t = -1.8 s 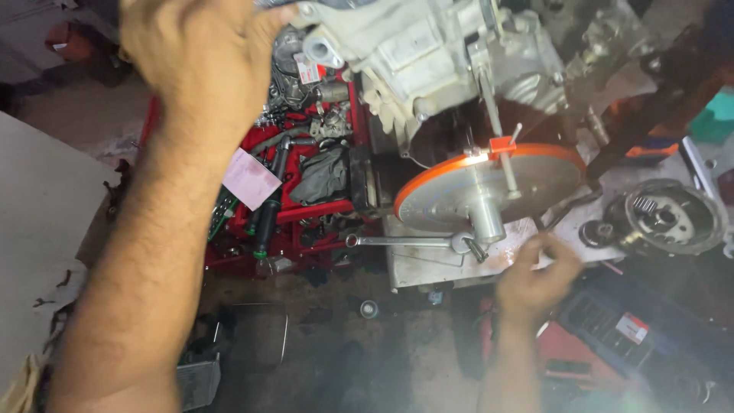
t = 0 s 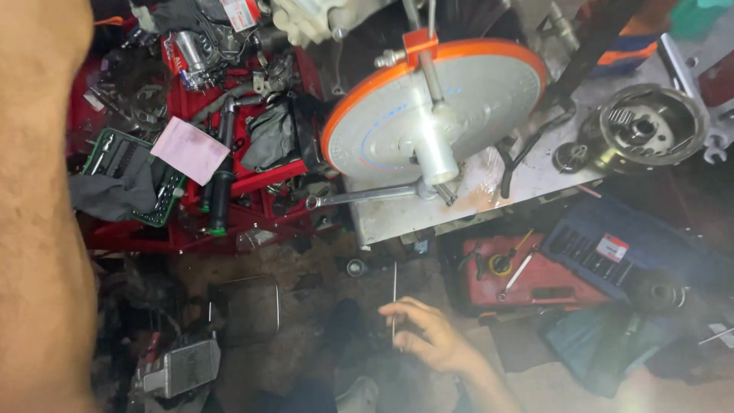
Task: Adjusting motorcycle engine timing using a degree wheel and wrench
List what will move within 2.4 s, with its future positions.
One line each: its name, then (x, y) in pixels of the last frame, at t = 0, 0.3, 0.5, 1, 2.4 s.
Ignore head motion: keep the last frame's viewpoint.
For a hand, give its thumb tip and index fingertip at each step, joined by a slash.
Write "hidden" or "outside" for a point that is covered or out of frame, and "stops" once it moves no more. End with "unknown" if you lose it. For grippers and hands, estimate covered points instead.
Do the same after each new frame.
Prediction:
long L-shaped hex key: (395, 307) (401, 329) (418, 350) hidden hidden
right hand: (397, 333)/(381, 315) (397, 383)/(387, 329) (439, 403)/(409, 349) outside outside

